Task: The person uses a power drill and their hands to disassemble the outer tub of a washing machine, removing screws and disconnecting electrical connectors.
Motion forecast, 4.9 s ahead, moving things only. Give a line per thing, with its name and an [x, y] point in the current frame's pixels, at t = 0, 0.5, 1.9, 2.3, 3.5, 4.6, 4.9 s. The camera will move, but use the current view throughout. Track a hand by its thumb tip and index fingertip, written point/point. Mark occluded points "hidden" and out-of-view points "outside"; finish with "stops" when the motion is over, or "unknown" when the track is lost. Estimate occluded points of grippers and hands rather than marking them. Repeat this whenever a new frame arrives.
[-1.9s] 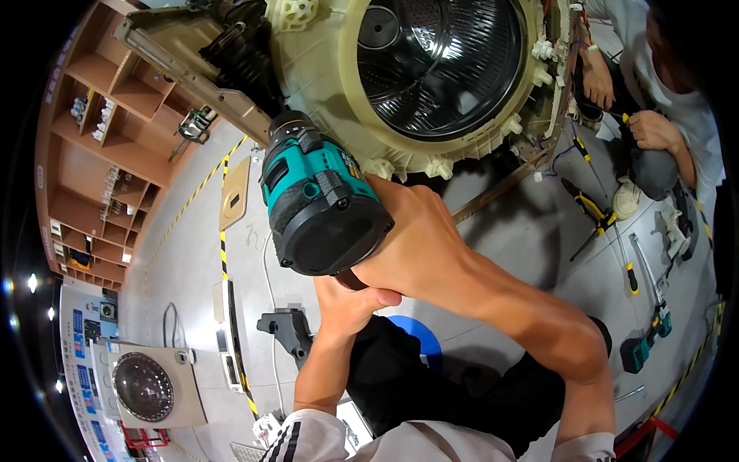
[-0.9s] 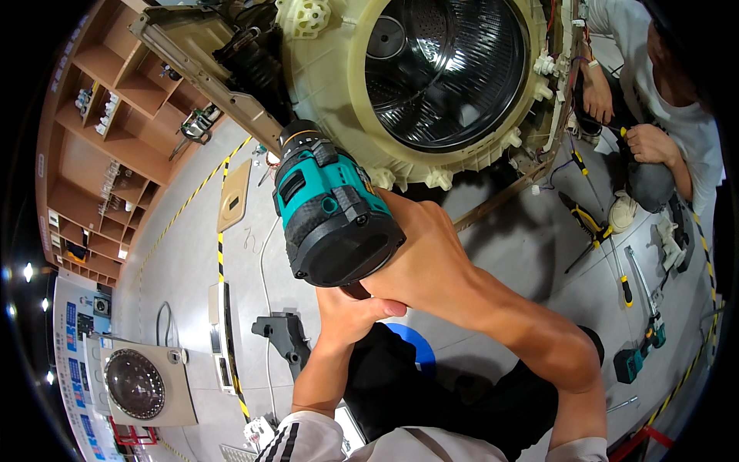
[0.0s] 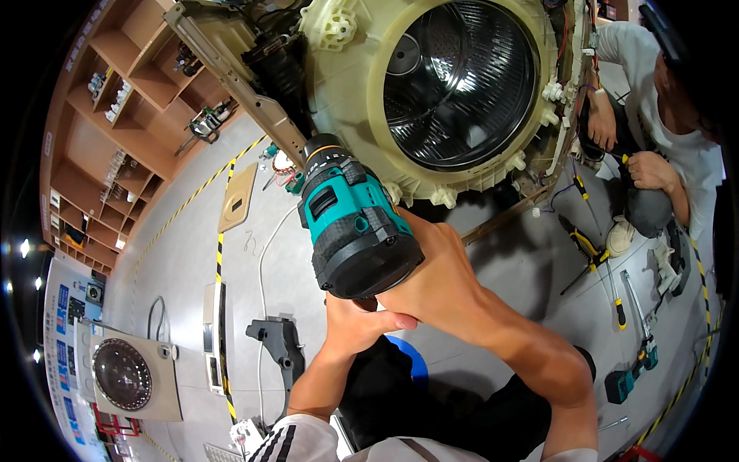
teal and black cordless drill with long bit: [353, 222] [352, 222] [549, 353] [583, 336] [592, 370] hidden hidden
left hand: [419, 330]/[385, 241] [417, 332]/[383, 243] [303, 174]/[294, 173] [295, 115]/[285, 114] [362, 251]/[338, 243] [337, 126]/[337, 135] [323, 161]/[318, 171]
right hand: [378, 268]/[381, 237] [376, 270]/[381, 237] [510, 396]/[505, 341] [549, 367]/[552, 328] [582, 390]/[572, 385] unknown

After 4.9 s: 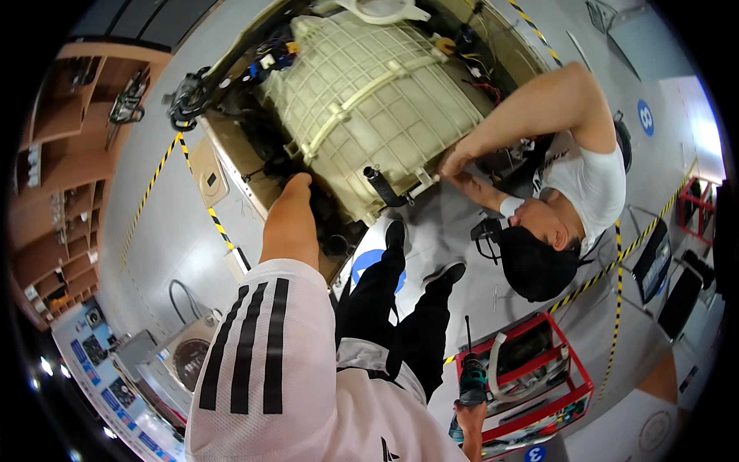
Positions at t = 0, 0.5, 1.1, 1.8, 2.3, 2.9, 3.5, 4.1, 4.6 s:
teal and black cordless drill with long bit: [472, 380] [475, 381] [473, 377] [498, 357] [529, 337] [503, 367] [526, 357] [530, 361] [509, 374]
small metal bolt: hidden hidden hidden hidden [360, 388] [369, 369] [370, 331] [372, 332] hidden
left hand: [300, 181]/[296, 184] [296, 197]/[292, 200] [305, 199]/[302, 198] [306, 292]/[304, 289] [365, 394]/[361, 387] [369, 372]/[369, 369] [372, 333]/[372, 332] [374, 338]/[373, 336] [379, 369]/[382, 371]
right hand: [459, 400]/[466, 395] [460, 405]/[466, 401] [457, 400]/[461, 397] [492, 377]/[496, 373] [530, 355]/[531, 356] [509, 383]/[508, 384] [524, 379]/[527, 368] [527, 376]/[531, 365] [503, 387]/[506, 385]

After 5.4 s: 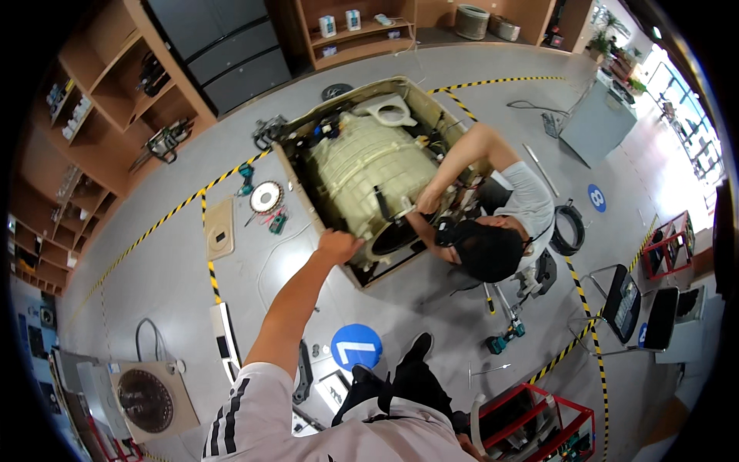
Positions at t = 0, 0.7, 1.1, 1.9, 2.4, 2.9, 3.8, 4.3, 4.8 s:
teal and black cordless drill with long bit: hidden hidden [492, 395] [465, 412] [468, 403] [507, 361] [538, 312] [525, 295] [506, 283]
left hand: [359, 240]/[346, 248] [359, 237]/[347, 247] [355, 237]/[345, 247] [345, 237]/[331, 244] [342, 242]/[329, 248] [345, 248]/[335, 254] [431, 237]/[433, 224] [427, 207]/[434, 179] [424, 204]/[434, 174]
right hand: [443, 438]/[446, 440] [472, 409]/[473, 412] [476, 409]/[478, 413] [453, 421]/[453, 421] [454, 411]/[452, 413] [495, 372]/[495, 374] [536, 326]/[536, 328] [520, 308]/[522, 308] [502, 299]/[499, 288]

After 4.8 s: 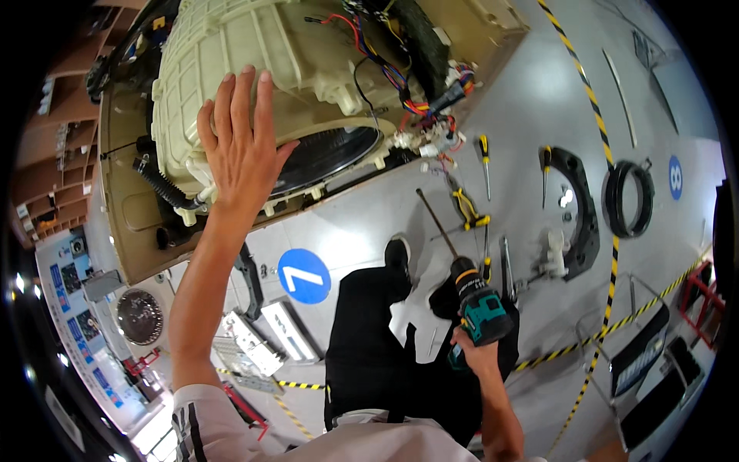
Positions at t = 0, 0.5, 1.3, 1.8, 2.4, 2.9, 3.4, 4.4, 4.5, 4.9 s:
teal and black cordless drill with long bit: [480, 307] [479, 252] [486, 276] [484, 299] [479, 301] [508, 274] [483, 243] [402, 218] stops
left hand: [289, 141]/[271, 76] [277, 126]/[294, 70] [302, 106]/[331, 56] [303, 113]/[319, 69] [347, 162]/[355, 146] [375, 140]/[359, 119] [361, 131]/[348, 108] [388, 168]/[389, 171] stops
right hand: [458, 333]/[461, 312] [463, 280]/[465, 265] [466, 293]/[467, 288] [459, 286]/[461, 279] [464, 304]/[464, 292] [494, 296]/[500, 278] [472, 264]/[477, 250] [415, 229]/[416, 209] [414, 229]/[415, 209] [408, 227]/[407, 206]

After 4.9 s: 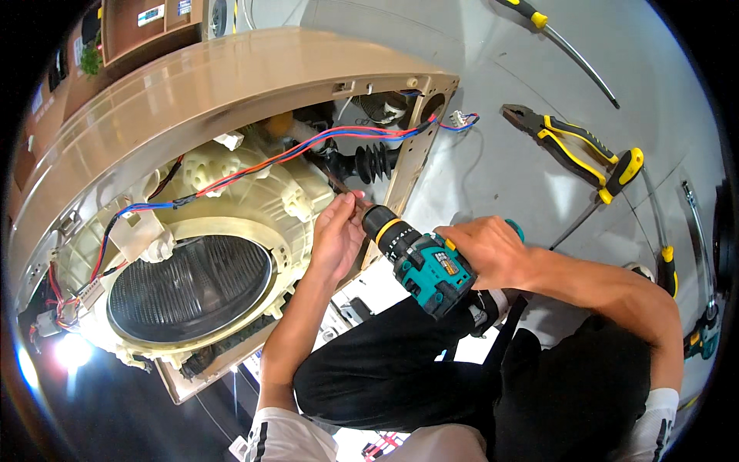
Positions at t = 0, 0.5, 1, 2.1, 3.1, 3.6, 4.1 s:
teal and black cordless drill with long bit: [425, 264] [425, 264] [411, 270] [400, 270] [406, 272] stops
left hand: [347, 195]/[362, 194] [346, 194]/[361, 190] [334, 195]/[350, 192] [331, 193]/[346, 188] [373, 290]/[410, 254] [368, 244]/[405, 241] [368, 239]/[404, 243]
right hand: [468, 267]/[440, 232] [462, 264]/[439, 232] [455, 270]/[432, 237] [451, 267]/[434, 237] stops

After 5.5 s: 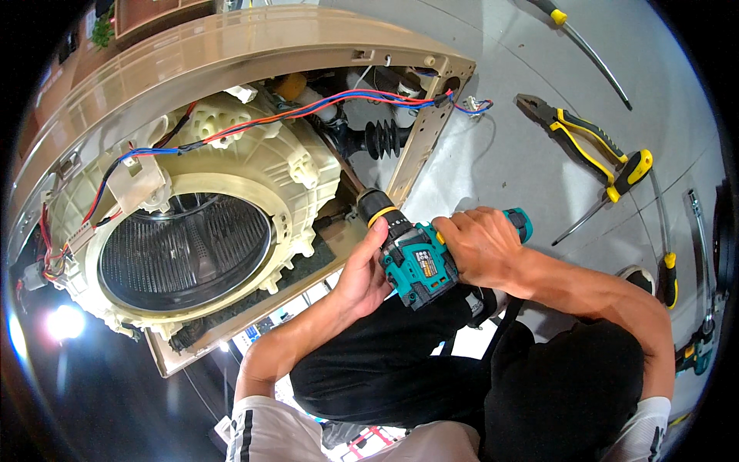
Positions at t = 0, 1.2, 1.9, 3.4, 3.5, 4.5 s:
teal and black cordless drill with long bit: [412, 256] [418, 260] [420, 262] [414, 242] stops
right hand: [457, 252]/[449, 231] [461, 254]/[453, 234] [465, 255]/[455, 232] [456, 245]/[440, 208] [456, 245]/[440, 207] [454, 240]/[446, 209]

